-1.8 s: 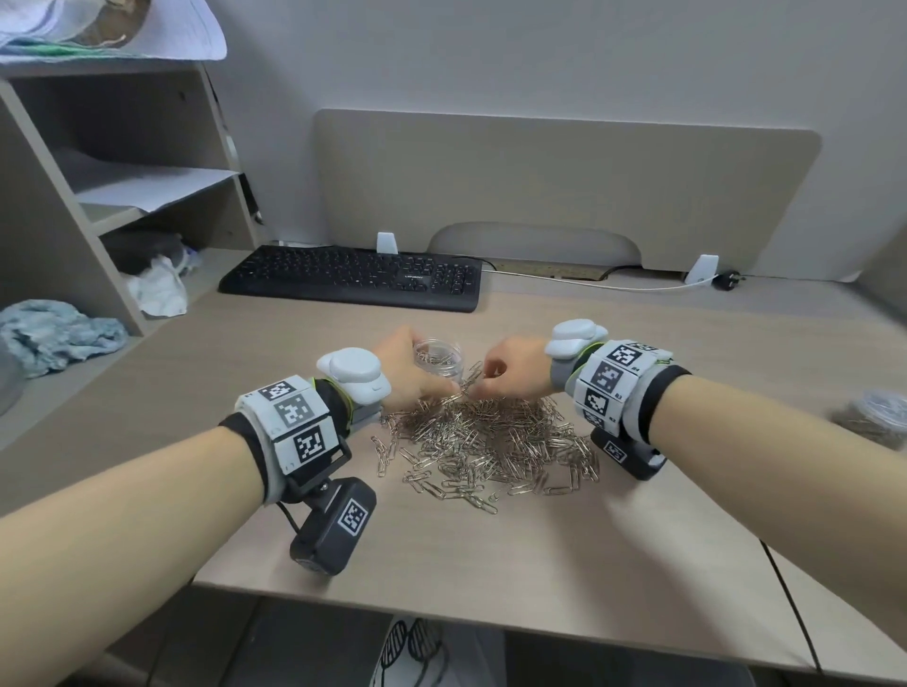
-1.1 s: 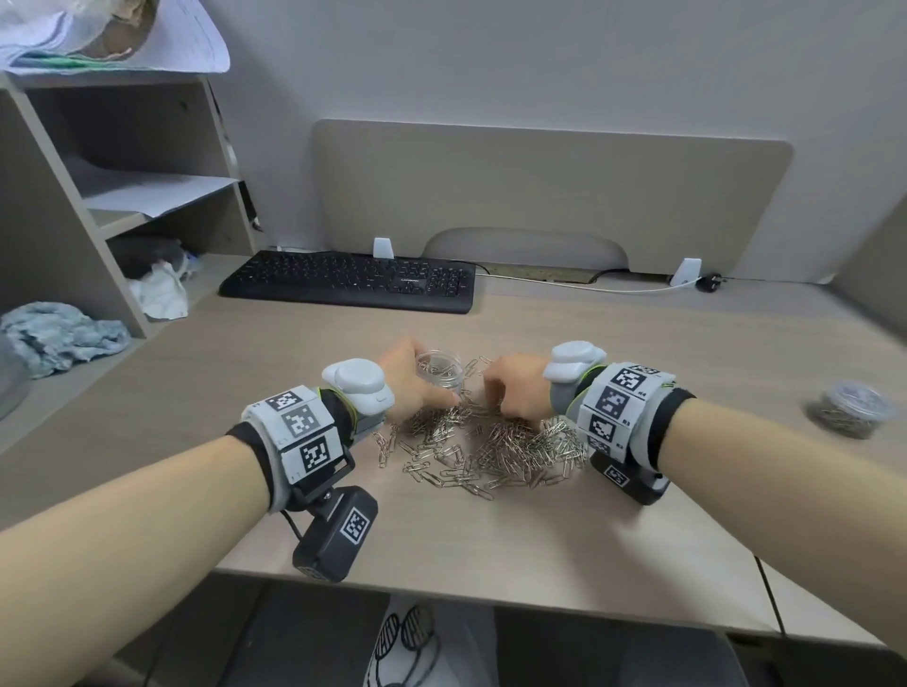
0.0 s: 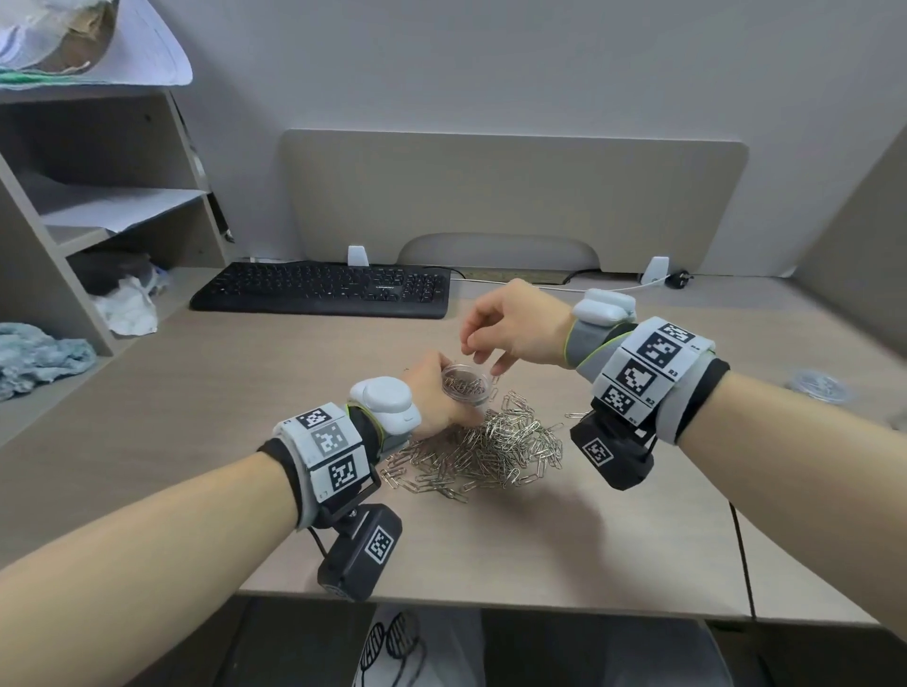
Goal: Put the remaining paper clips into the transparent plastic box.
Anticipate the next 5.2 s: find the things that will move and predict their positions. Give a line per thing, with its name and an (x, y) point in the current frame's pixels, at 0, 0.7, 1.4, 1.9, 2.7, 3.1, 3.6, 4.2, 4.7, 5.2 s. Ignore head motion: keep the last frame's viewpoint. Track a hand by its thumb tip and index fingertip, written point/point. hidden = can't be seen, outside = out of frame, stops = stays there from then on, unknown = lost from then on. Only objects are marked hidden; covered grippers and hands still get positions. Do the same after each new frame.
small round transparent plastic box: (466, 387) (475, 379) (440, 379) (468, 391) (447, 381) (456, 384) (455, 382) (435, 380) (435, 383) (457, 392)
pile of silver paper clips: (479, 450) (479, 451) (464, 449) (475, 452) (475, 452) (475, 452) (469, 453) (448, 446) (456, 448) (457, 446)
left hand: (493, 421)/(456, 381) (491, 411)/(457, 370) (458, 408)/(426, 374) (493, 426)/(463, 376) (482, 413)/(442, 376) (489, 420)/(447, 378) (482, 414)/(445, 378) (467, 410)/(423, 375) (465, 416)/(429, 372) (477, 428)/(461, 393)
right hand: (477, 346)/(470, 346) (506, 437)/(546, 429) (514, 411)/(501, 408) (482, 363)/(473, 355) (517, 388)/(518, 391) (550, 474)/(579, 442) (528, 472)/(541, 446) (488, 441)/(510, 393) (502, 400)/(494, 391) (459, 375)/(451, 373)

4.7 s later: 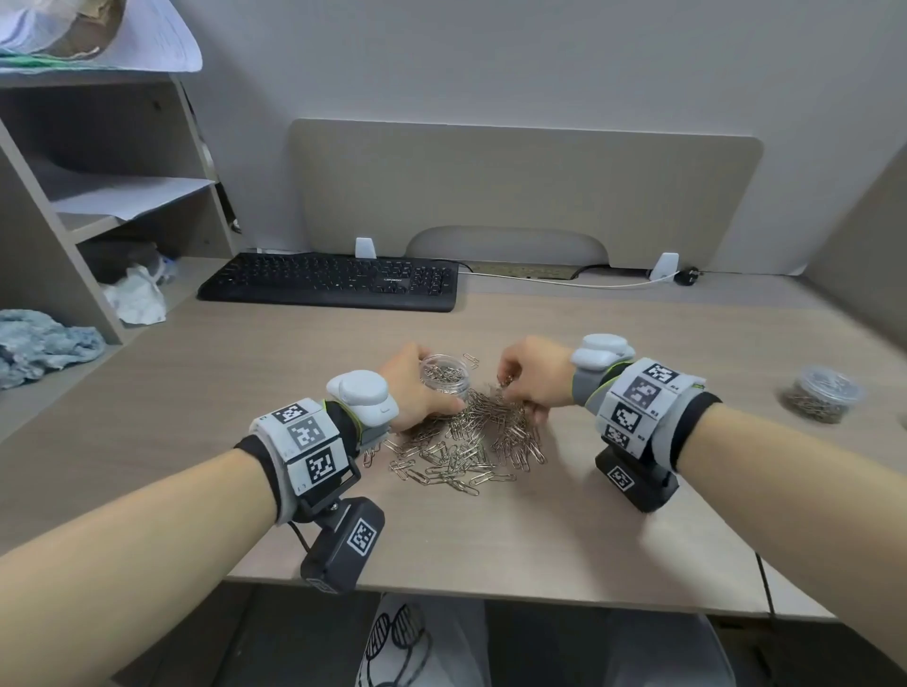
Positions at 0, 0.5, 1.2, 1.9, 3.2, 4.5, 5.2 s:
small round transparent plastic box: (445, 375) (467, 385) (390, 375) (377, 380) (424, 383) (444, 388) (439, 393)
left hand: (475, 409)/(438, 365) (487, 421)/(471, 386) (413, 405)/(388, 372) (397, 408)/(367, 379) (453, 415)/(420, 377) (462, 423)/(436, 385) (467, 427)/(442, 384)
right hand: (511, 394)/(503, 385) (469, 368)/(461, 366) (468, 356)/(460, 361) (424, 424)/(424, 400) (476, 368)/(479, 366) (448, 359)/(443, 355) (438, 381)/(424, 384)

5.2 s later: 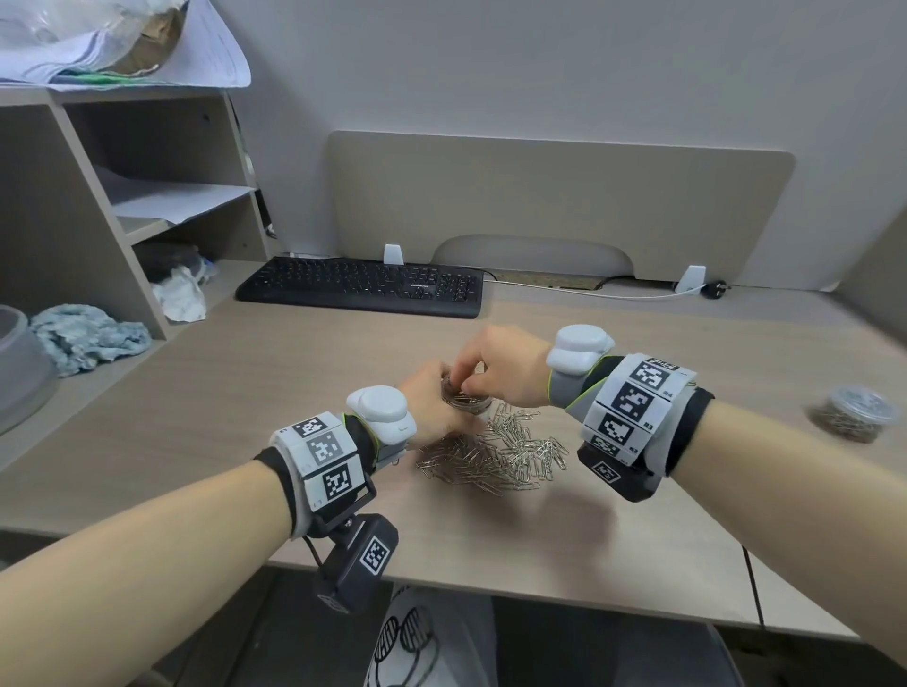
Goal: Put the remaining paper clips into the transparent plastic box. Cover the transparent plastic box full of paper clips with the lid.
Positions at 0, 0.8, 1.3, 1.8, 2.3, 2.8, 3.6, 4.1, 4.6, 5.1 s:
small round transparent plastic box: (465, 395) (463, 394) (431, 381) (432, 385) (471, 389) (468, 389) (481, 390) (507, 389) (618, 387) (650, 391)
left hand: (492, 429)/(468, 387) (478, 427)/(459, 391) (451, 409)/(422, 377) (452, 416)/(422, 383) (492, 423)/(471, 399) (495, 423)/(466, 394) (501, 423)/(477, 392) (537, 425)/(507, 400) (638, 423)/(614, 383) (681, 431)/(653, 386)
right hand: (465, 384)/(451, 386) (465, 385)/(449, 389) (453, 433)/(482, 395) (485, 385)/(478, 385) (472, 364)/(466, 365) (469, 360)/(460, 361) (481, 370)/(483, 369) (506, 361)/(514, 363) (697, 424)/(712, 396) (700, 355)/(718, 342)

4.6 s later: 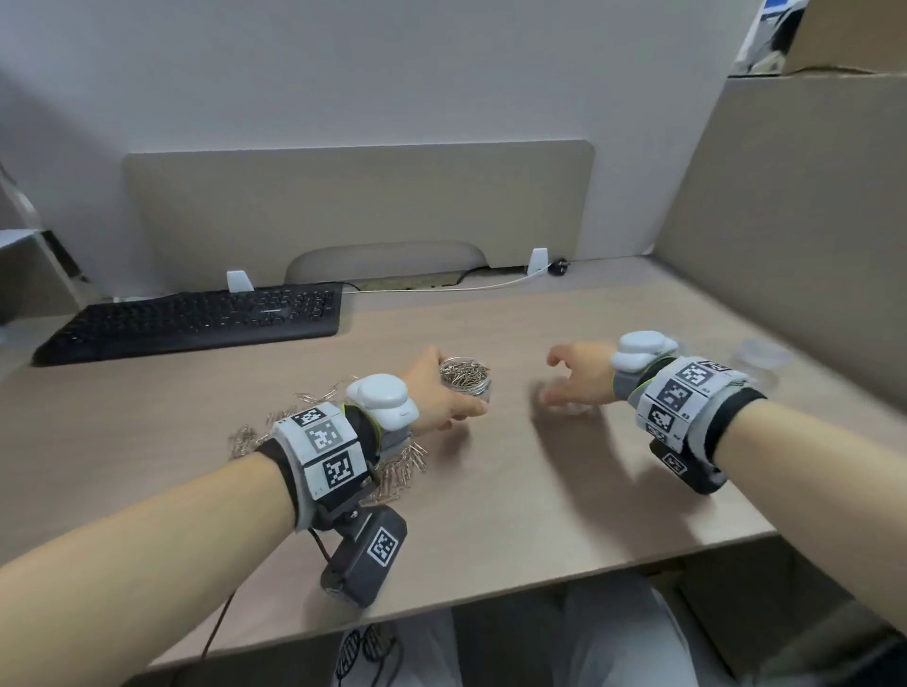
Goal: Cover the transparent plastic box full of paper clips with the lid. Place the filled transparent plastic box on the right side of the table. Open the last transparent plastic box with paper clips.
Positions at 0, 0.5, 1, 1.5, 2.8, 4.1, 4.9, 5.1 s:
small round transparent plastic box: (465, 378) (494, 376) (499, 375) (502, 377) (577, 388) (617, 366) stops
round transparent plastic lid: hidden (539, 324) (499, 360) (505, 368) (571, 380) (618, 355) stops
small round transparent plastic box: (758, 365) (758, 365) (758, 365) (758, 365) (758, 365) (692, 358) (383, 379) (340, 394)
round transparent plastic lid: (762, 353) (762, 353) (762, 353) (762, 353) (762, 353) (712, 339) (400, 383) (373, 372)
left hand: (483, 410)/(458, 376) (518, 408)/(495, 371) (518, 411)/(503, 374) (519, 408)/(509, 371) (583, 413)/(605, 409) (630, 382)/(588, 320) (417, 411)/(405, 377) (369, 423)/(366, 407)
right hand: (539, 397)/(552, 367) (518, 336)/(535, 320) (496, 375)/(516, 365) (509, 383)/(503, 360) (558, 359)/(583, 371) (677, 340)/(694, 330) (392, 374)/(371, 352) (375, 388)/(362, 362)

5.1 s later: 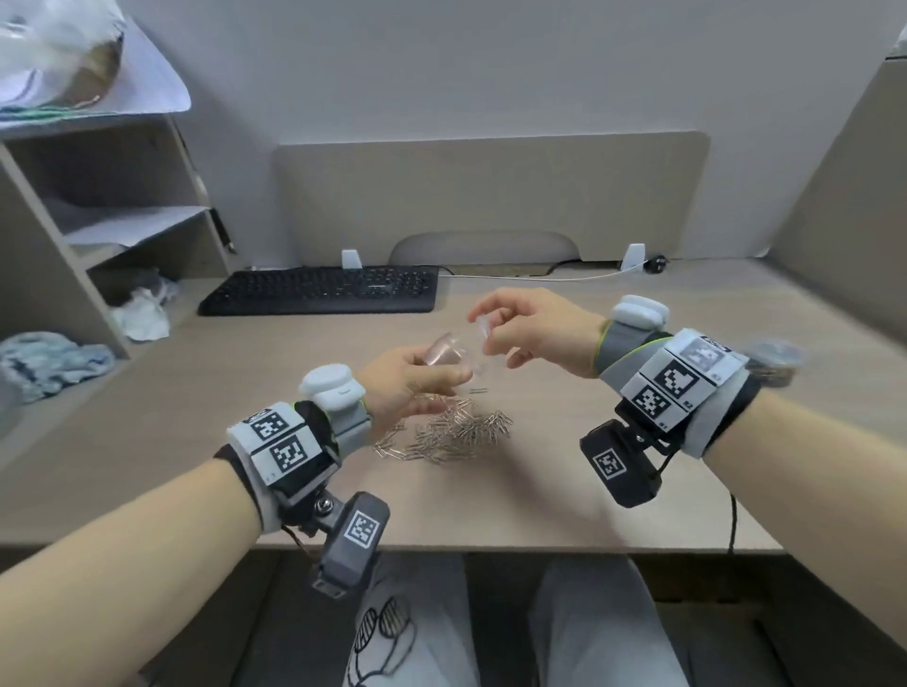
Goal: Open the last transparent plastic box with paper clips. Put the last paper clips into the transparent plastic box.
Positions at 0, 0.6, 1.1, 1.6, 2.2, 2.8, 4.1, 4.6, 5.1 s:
small round transparent plastic box: (445, 354) (402, 362) (347, 353) (332, 359) (354, 366) (336, 364) (371, 382) (385, 384) (361, 380)
pile of silver paper clips: (451, 432) (451, 432) (404, 412) (396, 411) (400, 413) (382, 411) (419, 413) (431, 419) (413, 407)
left hand: (469, 382)/(466, 370) (434, 389)/(400, 360) (379, 373)/(346, 351) (367, 375)/(332, 360) (391, 384)/(355, 369) (374, 380)/(337, 368) (392, 411)/(378, 372) (415, 411)/(393, 380) (392, 411)/(367, 378)
right hand: (478, 350)/(467, 328) (513, 395)/(533, 372) (427, 424)/(435, 380) (398, 419)/(427, 393) (429, 424)/(439, 420) (395, 437)/(404, 423) (434, 361)/(420, 362) (403, 357)/(381, 362) (424, 443)/(445, 390)

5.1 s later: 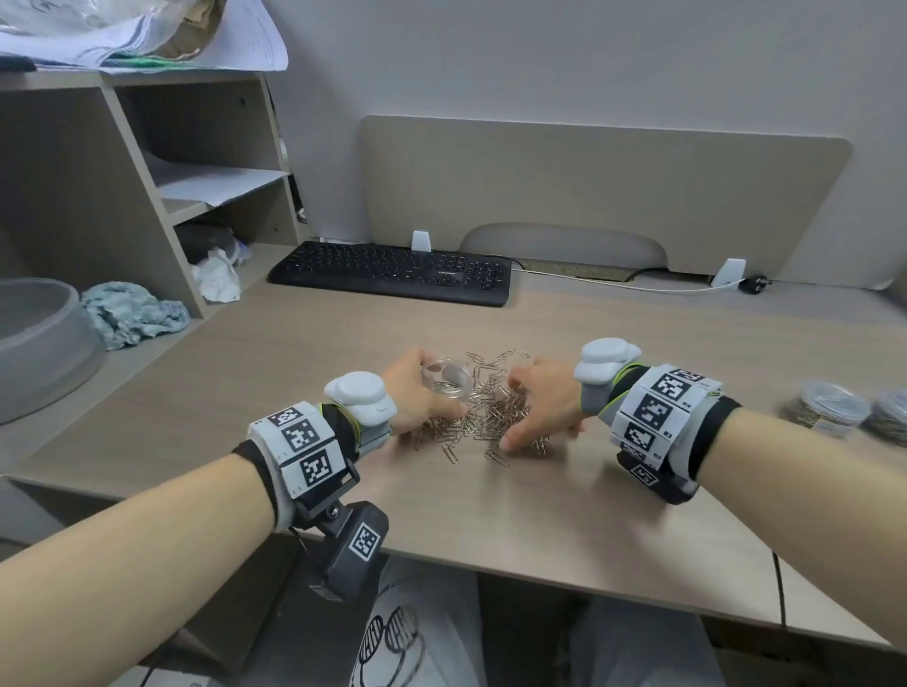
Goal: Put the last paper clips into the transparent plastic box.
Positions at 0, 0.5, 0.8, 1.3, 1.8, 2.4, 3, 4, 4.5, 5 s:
small round transparent plastic box: (448, 378) (444, 386) (450, 388) (441, 387) (412, 378) (382, 372) (381, 375) (375, 378) (392, 380) (416, 395)
pile of silver paper clips: (489, 411) (488, 417) (488, 414) (471, 412) (471, 412) (471, 412) (471, 412) (460, 429) (467, 425) (492, 430)
left hand: (471, 414)/(442, 372) (470, 421)/(440, 381) (460, 422)/(442, 380) (468, 421)/(447, 379) (427, 411)/(405, 372) (406, 398)/(378, 368) (412, 399)/(380, 369) (397, 408)/(370, 378) (425, 408)/(386, 376) (436, 427)/(407, 390)
right hand: (500, 453)/(522, 397) (513, 406)/(503, 406) (491, 367)/(481, 365) (447, 368)/(438, 368) (504, 346)/(492, 353) (411, 388)/(422, 373) (502, 357)/(495, 363) (428, 406)/(406, 405) (459, 440)/(463, 386) (487, 402)/(474, 399)

